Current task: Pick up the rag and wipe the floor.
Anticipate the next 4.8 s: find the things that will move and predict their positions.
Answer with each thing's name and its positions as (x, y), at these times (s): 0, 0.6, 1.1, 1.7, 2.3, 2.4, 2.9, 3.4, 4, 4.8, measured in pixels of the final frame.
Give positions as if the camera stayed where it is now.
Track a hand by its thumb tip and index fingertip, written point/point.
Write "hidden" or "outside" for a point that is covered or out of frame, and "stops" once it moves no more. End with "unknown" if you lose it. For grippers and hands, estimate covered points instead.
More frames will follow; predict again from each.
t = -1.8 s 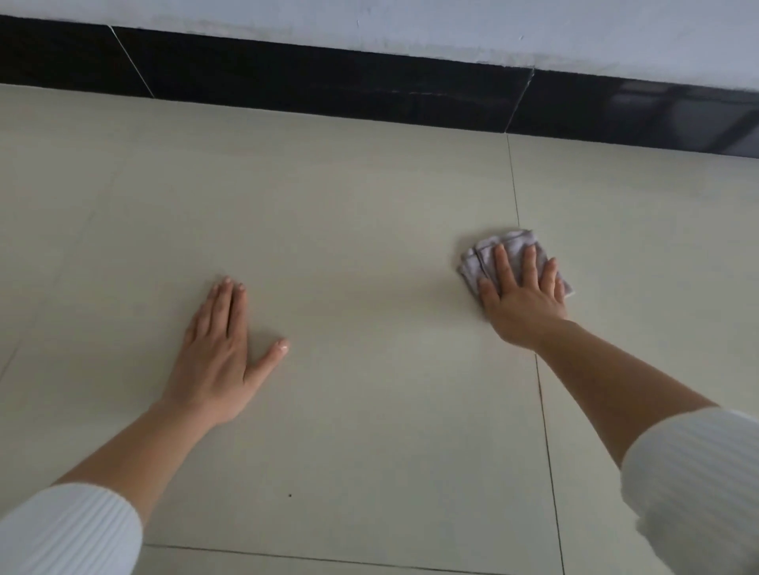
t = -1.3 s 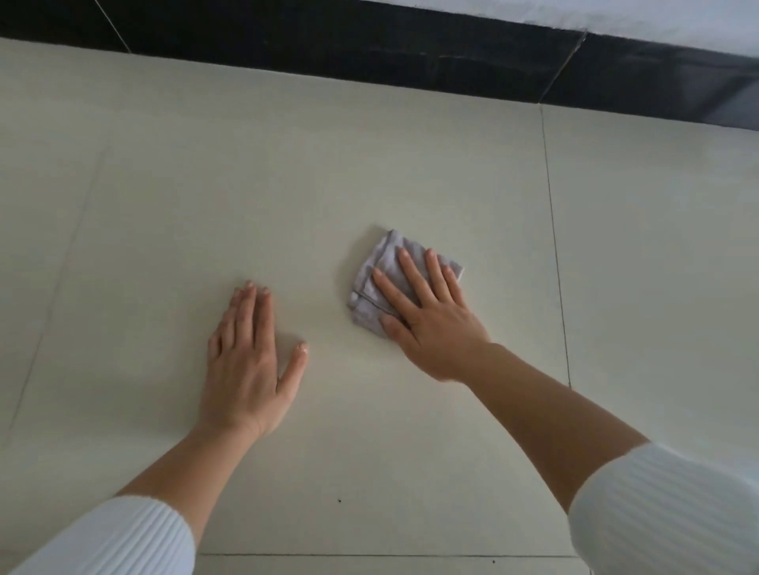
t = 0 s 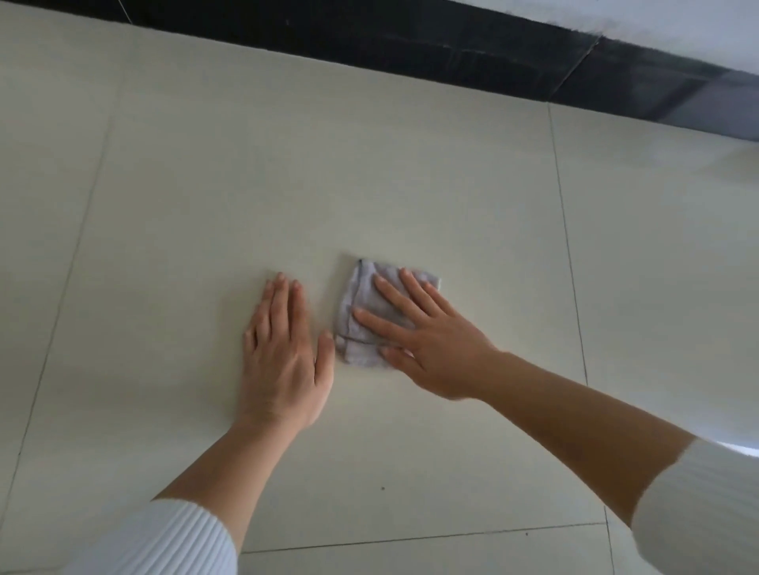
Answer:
folded grey rag: (385, 312) (447, 335) (573, 431) outside outside outside (434, 500) (624, 560) (396, 549) (289, 393)
left hand: (323, 330)/(291, 286) (328, 326)/(293, 280) (340, 464)/(302, 408) (336, 528)/(298, 465) (333, 528)/(299, 466) (320, 531)/(297, 468) (295, 562)/(270, 478) (309, 535)/(277, 477) (274, 543)/(276, 474) outside/(154, 519)
right hand: (383, 342)/(359, 303) (421, 354)/(426, 307) (552, 443)/(563, 395) outside/(524, 534) outside outside/(590, 560) (405, 538)/(400, 472) (597, 571)/(615, 519) outside/(363, 524) (263, 431)/(254, 373)

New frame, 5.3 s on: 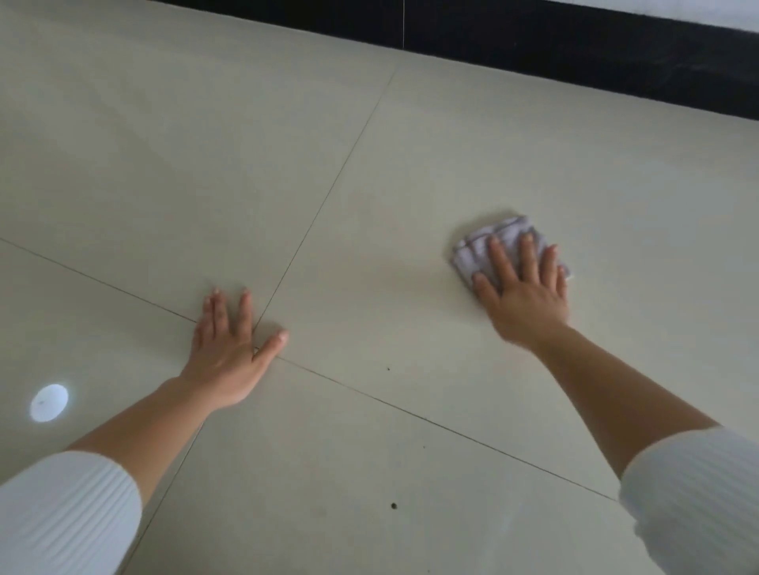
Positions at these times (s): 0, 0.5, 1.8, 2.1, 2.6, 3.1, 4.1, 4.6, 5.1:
folded grey rag: (508, 261) (347, 243) (484, 244) (316, 307) (478, 393) (352, 427) (518, 536) (337, 531) (383, 437)
left hand: (281, 329)/(242, 289) (277, 330)/(243, 286) (250, 281)/(212, 245) (251, 283)/(213, 246) (250, 285)/(213, 248) (253, 302)/(215, 246) (194, 416)/(215, 343) (190, 420)/(213, 343) (157, 367)/(166, 291)
right hand: (478, 275)/(494, 237) (322, 268)/(320, 231) (452, 242)/(487, 227) (289, 331)/(302, 286) (443, 394)/(488, 366) (325, 457)/(345, 401) (466, 512)/(537, 503) (284, 521)/(353, 514) (343, 412)/(400, 404)

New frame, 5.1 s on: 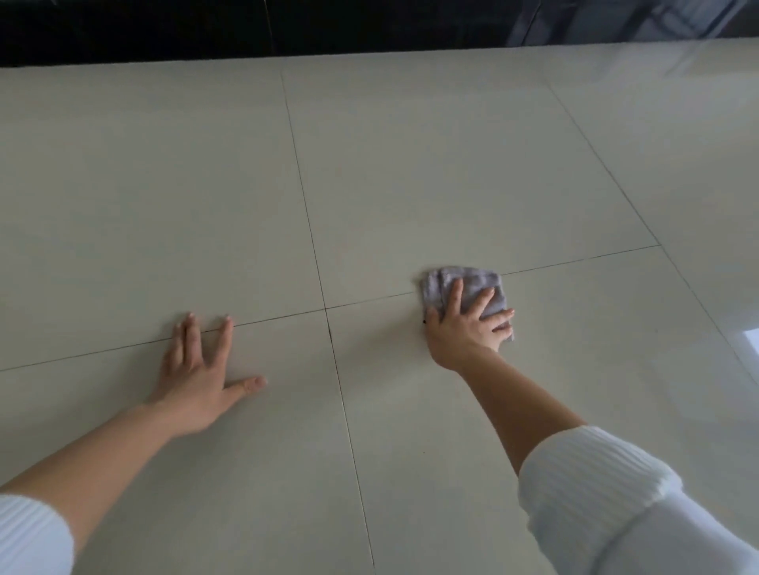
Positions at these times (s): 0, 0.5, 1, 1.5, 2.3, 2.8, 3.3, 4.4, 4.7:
folded grey rag: (466, 302) (287, 335) (317, 241) (246, 223) (103, 247) (137, 178) (101, 218) (243, 369) (254, 373)
left hand: (264, 372)/(221, 311) (240, 366)/(215, 314) (119, 345)/(74, 303) (96, 341)/(57, 302) (87, 337)/(49, 302) (102, 343)/(46, 294) (101, 350)/(53, 302) (82, 363)/(64, 320) (62, 399)/(59, 351)
right hand: (432, 305)/(460, 280) (273, 372)/(268, 327) (289, 254)/(307, 224) (232, 246)/(239, 212) (108, 270)/(90, 243) (112, 198)/(127, 171) (95, 238)/(90, 213) (228, 397)/(236, 352) (224, 387)/(248, 347)

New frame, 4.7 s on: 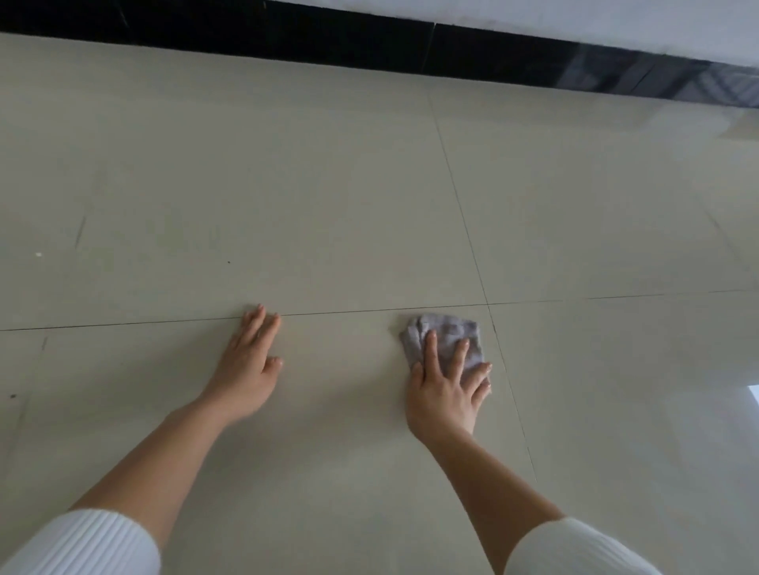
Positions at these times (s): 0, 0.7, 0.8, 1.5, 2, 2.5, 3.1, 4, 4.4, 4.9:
folded grey rag: (445, 350) (510, 380) (479, 354) (283, 238) (212, 335) (376, 421) (387, 345) hidden hidden hidden
left hand: (279, 350)/(274, 308) (225, 370)/(188, 330) (211, 367)/(165, 330) (199, 365)/(160, 329) (177, 362)/(150, 326) (248, 407)/(210, 374) (110, 533)/outside unknown
right hand: (420, 358)/(435, 327) (488, 389)/(502, 358) (452, 362)/(467, 333) (273, 253)/(277, 225) (218, 365)/(188, 340) (393, 475)/(372, 430) (477, 354)/(509, 473) unknown

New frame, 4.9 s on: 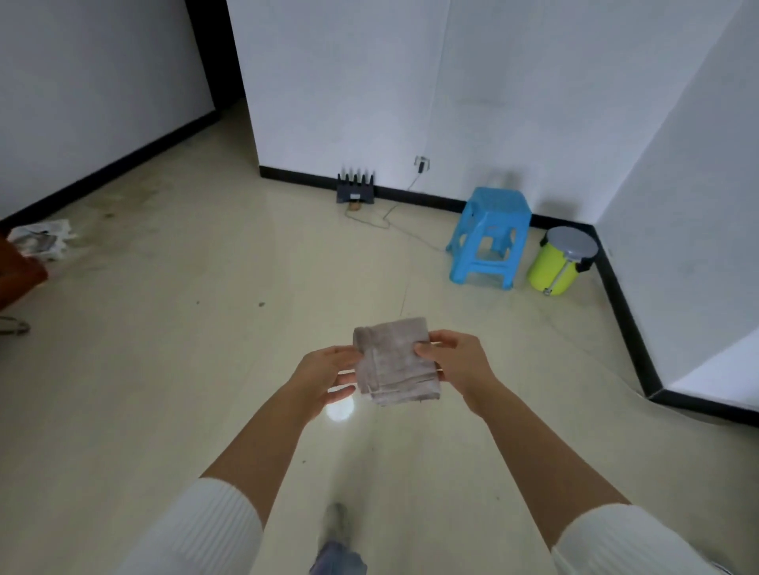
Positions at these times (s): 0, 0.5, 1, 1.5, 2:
folded grey rag: (397, 360) (482, 193) (532, 158) (528, 153) (507, 180)
left hand: (362, 358)/(365, 355) (435, 191)/(434, 189) (496, 164)/(490, 159) (501, 159)/(496, 157) (492, 191)/(486, 190)
right hand: (416, 350)/(415, 344) (486, 182)/(484, 178) (533, 151)/(530, 152) (532, 152)/(530, 155) (510, 178)/(512, 183)

